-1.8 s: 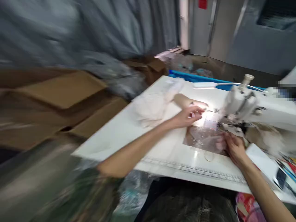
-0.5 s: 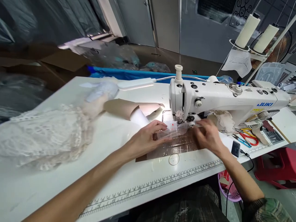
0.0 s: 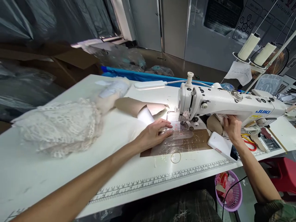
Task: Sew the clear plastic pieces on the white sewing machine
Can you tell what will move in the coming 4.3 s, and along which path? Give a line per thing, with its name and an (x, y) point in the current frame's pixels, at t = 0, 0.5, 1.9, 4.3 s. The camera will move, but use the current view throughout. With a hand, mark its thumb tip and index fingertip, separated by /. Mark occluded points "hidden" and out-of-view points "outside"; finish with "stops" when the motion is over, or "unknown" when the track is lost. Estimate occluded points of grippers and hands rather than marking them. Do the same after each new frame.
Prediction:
translucent plastic piece: (171, 137) (174, 133) (186, 179) (170, 166)
left hand: (174, 131)/(172, 129) (173, 132)/(173, 129) (169, 152)/(172, 152) unknown
right hand: (225, 118)/(222, 115) (219, 117)/(218, 115) (193, 172)/(201, 165) (175, 147)/(167, 140)

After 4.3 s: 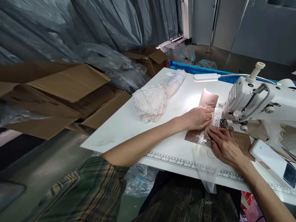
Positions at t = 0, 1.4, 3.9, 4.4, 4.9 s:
translucent plastic piece: (206, 157) (207, 158) (204, 172) (221, 171) (213, 139)
black charging cable: (256, 220) (256, 220) (256, 220) (256, 220) outside
right hand: (212, 141)/(207, 132) (219, 137)/(216, 130) unknown

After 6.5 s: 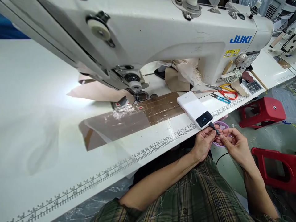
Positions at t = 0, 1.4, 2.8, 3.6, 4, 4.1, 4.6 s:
black charging cable: (218, 133) (217, 137) (218, 132) (217, 140) (218, 144) (216, 152) (228, 142)
left hand: (219, 130)/(219, 126) (219, 136)/(215, 132) (217, 135)/(214, 132) (213, 130)/(214, 128) (216, 126)/(216, 131) (216, 127)/(216, 130) (223, 139)/(227, 149)
right hand: (220, 136)/(221, 133) (217, 135)/(212, 133) (216, 130)/(217, 140) (212, 130)/(212, 132) (223, 155)/(215, 160) (223, 175)/(213, 185) (232, 135)/(228, 138)

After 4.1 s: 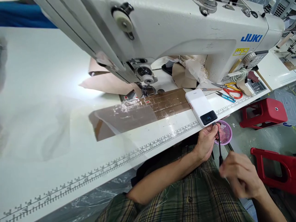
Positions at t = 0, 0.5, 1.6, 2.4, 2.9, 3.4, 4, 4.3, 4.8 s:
black charging cable: (220, 148) (232, 139) (229, 142) (227, 142) (232, 141) (234, 143) (233, 143) (230, 144) (229, 140)
left hand: (221, 124)/(220, 127) (229, 136)/(230, 146) (229, 139)/(231, 136) (237, 136)/(229, 139) (239, 146)/(232, 138) (238, 148)/(233, 142) (233, 144)/(233, 142) (236, 141)/(237, 143) (225, 136)/(221, 136)
right hand: (228, 170)/(219, 178) (236, 132)/(232, 135) (231, 141)/(226, 141) (225, 156)/(214, 157) (232, 151)/(226, 151) (230, 154)/(231, 158) (232, 147)/(230, 148) (230, 146)/(226, 152) (226, 145)/(221, 141)

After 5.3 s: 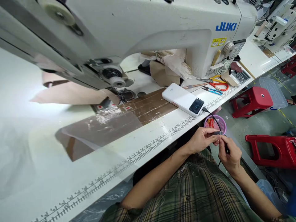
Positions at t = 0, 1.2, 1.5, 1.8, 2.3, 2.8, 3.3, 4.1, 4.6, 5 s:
black charging cable: (222, 133) (217, 131) (216, 127) (216, 130) (214, 132) (215, 131) (219, 133) (218, 131) (219, 132) (217, 129)
blue thread snips: (213, 91) (213, 91) (213, 91) (213, 91) (213, 91) (212, 90) (227, 108) (226, 137) (222, 134) (227, 137)
left hand: (224, 137)/(222, 136) (215, 132)/(211, 129) (220, 131)/(214, 126) (216, 131)/(212, 129) (215, 130)/(211, 128) (217, 128)/(209, 129) (217, 125)/(212, 125) (219, 128)/(211, 126) (219, 131)/(212, 129) (219, 131)/(212, 128)
right hand: (221, 140)/(218, 135) (215, 134)/(215, 125) (215, 137)/(213, 127) (216, 135)/(214, 136) (216, 134)/(214, 133) (219, 98)/(214, 94) (225, 105)/(222, 109) (221, 135)/(219, 140) (223, 129)/(221, 134) (219, 129)/(219, 134)

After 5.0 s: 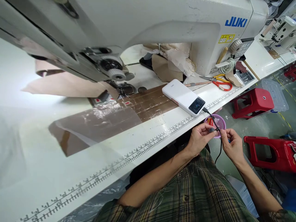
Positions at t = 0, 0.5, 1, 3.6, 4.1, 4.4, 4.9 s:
translucent plastic piece: (99, 129) (99, 129) (99, 129) (99, 129) (99, 129) (98, 131) (42, 133)
left hand: (221, 133)/(214, 129) (222, 131)/(218, 128) (222, 132)/(218, 128) outside outside (15, 146)/(7, 149) outside/(10, 108)

